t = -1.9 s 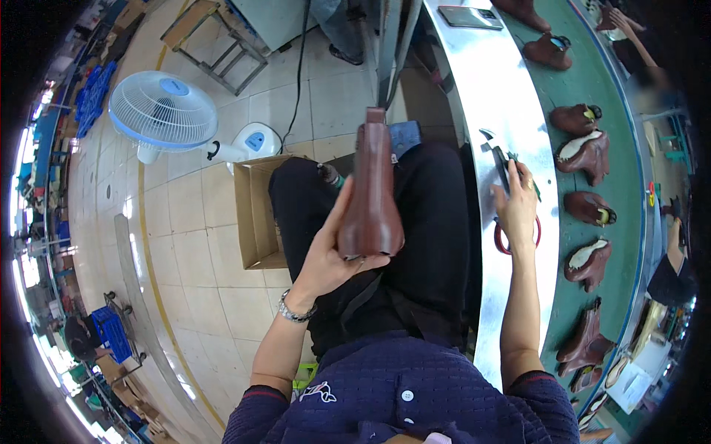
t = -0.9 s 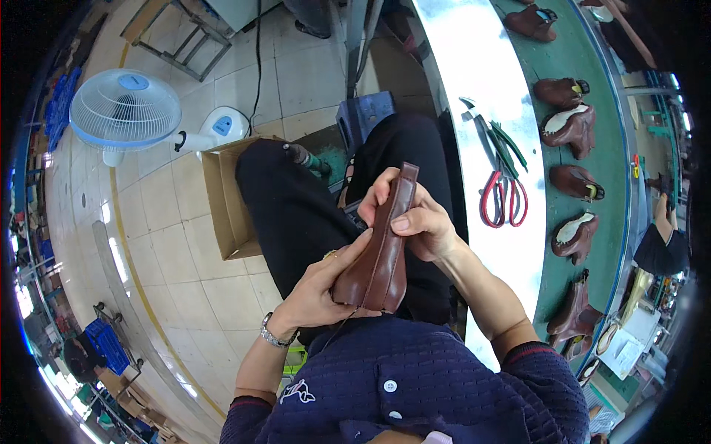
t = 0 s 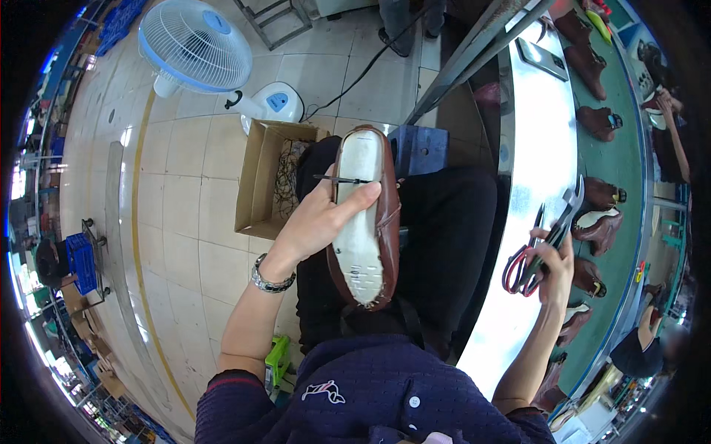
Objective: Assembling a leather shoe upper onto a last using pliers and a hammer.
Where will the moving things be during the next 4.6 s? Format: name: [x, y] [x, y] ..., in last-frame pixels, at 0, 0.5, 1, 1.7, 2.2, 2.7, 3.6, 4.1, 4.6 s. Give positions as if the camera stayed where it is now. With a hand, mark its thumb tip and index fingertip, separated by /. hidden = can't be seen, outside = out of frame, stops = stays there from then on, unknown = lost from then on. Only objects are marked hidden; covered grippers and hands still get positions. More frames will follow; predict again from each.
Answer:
brown leather boot on last: [363, 216] [388, 226] [394, 231] [397, 230] [404, 223] [394, 218] [354, 217] [359, 220] [375, 221]
green-handled lasting pliers: [559, 228] [419, 197] [424, 181] [423, 187] [407, 114] [383, 132] [533, 175] [528, 190] [528, 190]
red-handled scissors: [527, 259] [527, 259] [527, 259] [527, 259] [527, 259] [527, 259] [527, 259] [518, 284] [404, 286]
black zip tie: [351, 180] [367, 187] [376, 190] [376, 194] [381, 186] [370, 182] [343, 180] [351, 187] [357, 187]
left hand: [375, 190]/[363, 172] [355, 152]/[365, 122] [372, 145]/[380, 130] [368, 151]/[377, 127] [369, 144]/[373, 125] [360, 149]/[365, 123] [351, 158]/[356, 116] [342, 203]/[326, 157] [345, 185]/[342, 186]
right hand: [543, 240]/[549, 217] [423, 222]/[417, 176] [418, 204]/[417, 167] [429, 216]/[423, 162] [420, 169]/[417, 86] [417, 181]/[389, 105] [517, 191]/[543, 173] [507, 299]/[514, 291] [424, 305]/[386, 308]

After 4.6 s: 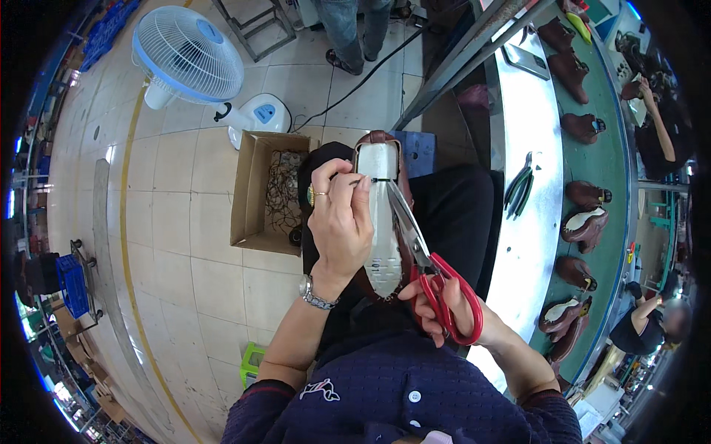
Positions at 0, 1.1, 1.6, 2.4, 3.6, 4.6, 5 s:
brown leather boot on last: [381, 218] [342, 214] [326, 203] [423, 178] [416, 151] [423, 164] [426, 156]
green-handled lasting pliers: [520, 184] [520, 184] [520, 184] [520, 184] [519, 183] [487, 172] [484, 140]
red-handled scissors: [428, 266] [537, 262] stops
brown leather boot on last: [575, 272] [575, 272] [575, 272] [577, 303] [564, 182] stops
left hand: [363, 179]/[359, 180] [233, 168]/[222, 161] [314, 216]/[306, 233] [446, 186]/[448, 146] [457, 117]/[442, 109] [431, 186]/[449, 138] [437, 177]/[449, 138]
right hand: [450, 280]/[406, 295] [528, 217]/[541, 208] [568, 230]/[584, 231] [571, 318]/[572, 312] [519, 180]/[525, 170] [491, 201]/[489, 155] [491, 170]/[491, 123]

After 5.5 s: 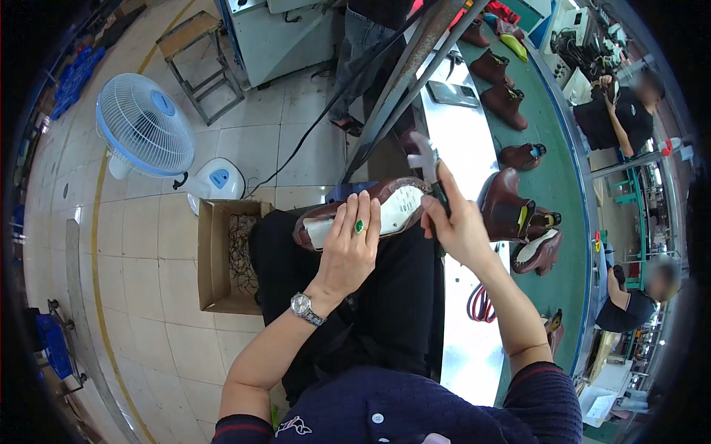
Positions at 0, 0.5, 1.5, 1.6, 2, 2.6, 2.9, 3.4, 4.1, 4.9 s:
brown leather boot on last: [364, 216] [361, 219] [365, 216] [365, 217] [359, 214] [355, 216] [356, 220] [306, 275] [321, 278] [321, 275]
green-handled lasting pliers: [432, 178] [414, 193] [394, 238] [396, 237] [389, 205] [365, 212] [366, 212] [376, 288] [337, 293] [297, 236]
left hand: [368, 233]/[371, 202] [370, 235]/[373, 201] [353, 242]/[352, 192] [348, 244]/[349, 201] [345, 241]/[349, 206] [345, 246]/[334, 198] [337, 250]/[319, 191] [297, 287]/[280, 270] [290, 285]/[305, 259] [308, 257]/[308, 231]
right hand: [422, 210]/[426, 171] [414, 221]/[416, 174] [400, 264]/[394, 226] [404, 263]/[396, 222] [398, 235]/[385, 185] [379, 238]/[371, 185] [380, 235]/[370, 191] [382, 308]/[366, 268] [366, 310]/[327, 279] [332, 246]/[288, 223]

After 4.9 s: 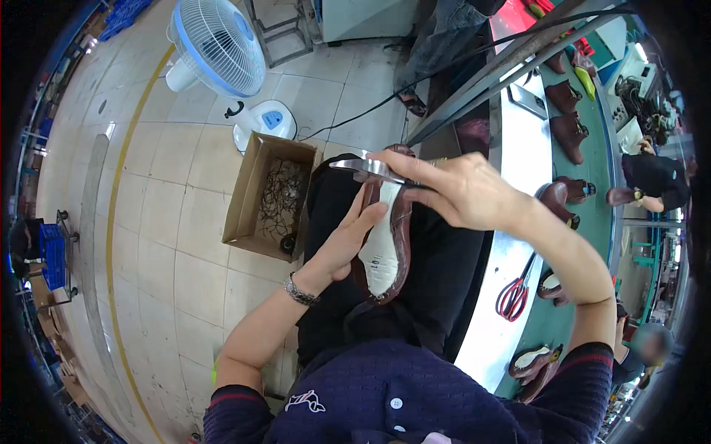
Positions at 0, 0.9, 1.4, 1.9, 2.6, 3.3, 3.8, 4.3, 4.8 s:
brown leather boot on last: [384, 225] [385, 226] [385, 222] [384, 219] [385, 220] [385, 219] [380, 218] [376, 214] [393, 230]
green-handled lasting pliers: [387, 174] [380, 210] [394, 262] [387, 255] [372, 239] [384, 266] [374, 273] [374, 246] [506, 244]
left hand: [382, 202]/[379, 180] [386, 235]/[383, 201] [354, 230]/[374, 212] [365, 237]/[362, 210] [360, 248]/[389, 233] [395, 282]/[399, 267] [387, 284]/[392, 270] [372, 290]/[378, 248] [411, 244]/[393, 186]
right hand: [415, 195]/[381, 159] [408, 236]/[381, 187] [441, 258]/[390, 248] [432, 242]/[376, 231] [410, 254]/[363, 217] [416, 273]/[366, 246] [412, 267]/[365, 241] [409, 257]/[366, 220] [505, 241]/[482, 232]

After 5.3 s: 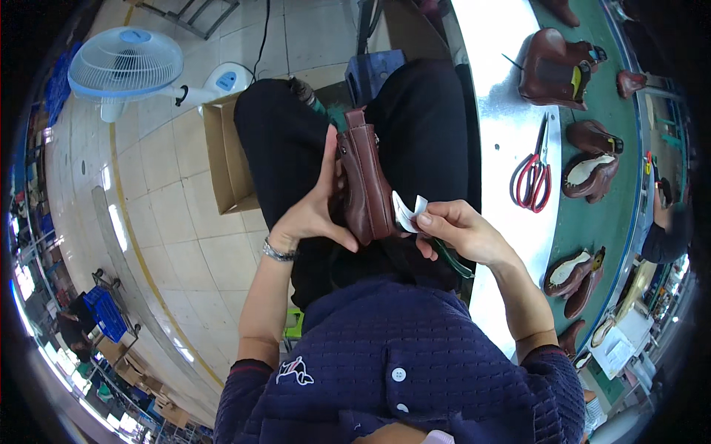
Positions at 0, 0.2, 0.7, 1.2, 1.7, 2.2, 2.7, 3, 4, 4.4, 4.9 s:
brown leather boot on last: [364, 180] [358, 190] [365, 207] [361, 181] [364, 185] [363, 175] [361, 176] [355, 182] [618, 224] [583, 238] [578, 246]
green-handled lasting pliers: [430, 235] [419, 241] [416, 243] [419, 219] [415, 221] [417, 210] [507, 146] [517, 157] stops
brown leather boot on last: [593, 138] [593, 138] [593, 138] [593, 138] [593, 138] [593, 138] [593, 138] [593, 138] [593, 138] [593, 138] [603, 155]
left hand: [365, 243]/[335, 130] [357, 188]/[355, 143] [380, 180]/[377, 174] [365, 144]/[377, 150] [364, 144]/[377, 156] [360, 129]/[377, 144] [354, 134]/[377, 130] [346, 143]/[368, 142] [596, 436]/outside unknown
right hand: [419, 216]/[411, 236] [404, 226]/[402, 249] [392, 246]/[436, 274] [394, 216]/[434, 246] [388, 210]/[432, 249] [386, 203]/[434, 239] [506, 142]/[512, 129] [446, 182]/[448, 132] [606, 231]/[604, 231] [574, 225]/[593, 232] [603, 167]/[604, 171]

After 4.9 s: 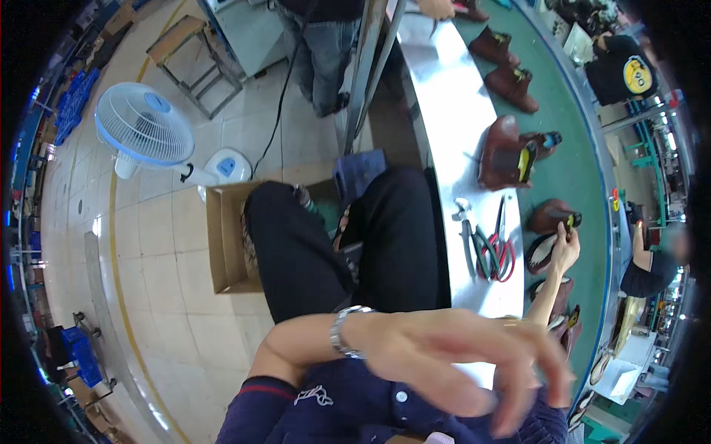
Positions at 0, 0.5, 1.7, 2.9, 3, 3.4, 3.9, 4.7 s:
green-handled lasting pliers: [475, 239] [475, 239] [469, 230] [314, 192] [317, 196] [317, 198] [280, 168] [286, 178]
brown leather boot on last: [553, 216] [577, 253] [281, 247] [300, 235] [300, 235] [303, 236] [303, 235] [314, 238]
left hand: [496, 407]/[498, 440] outside [283, 282]/[274, 248] [293, 181]/[300, 167] [293, 182]/[301, 167] [291, 186]/[297, 167] [294, 183]/[296, 169] [292, 188]/[294, 165]
right hand: [563, 224]/[565, 227] [625, 240]/[616, 250] [468, 242]/[479, 220] [325, 214]/[324, 184] [331, 220]/[328, 182] [341, 223]/[331, 178] [336, 197]/[307, 146] [333, 202]/[302, 156]

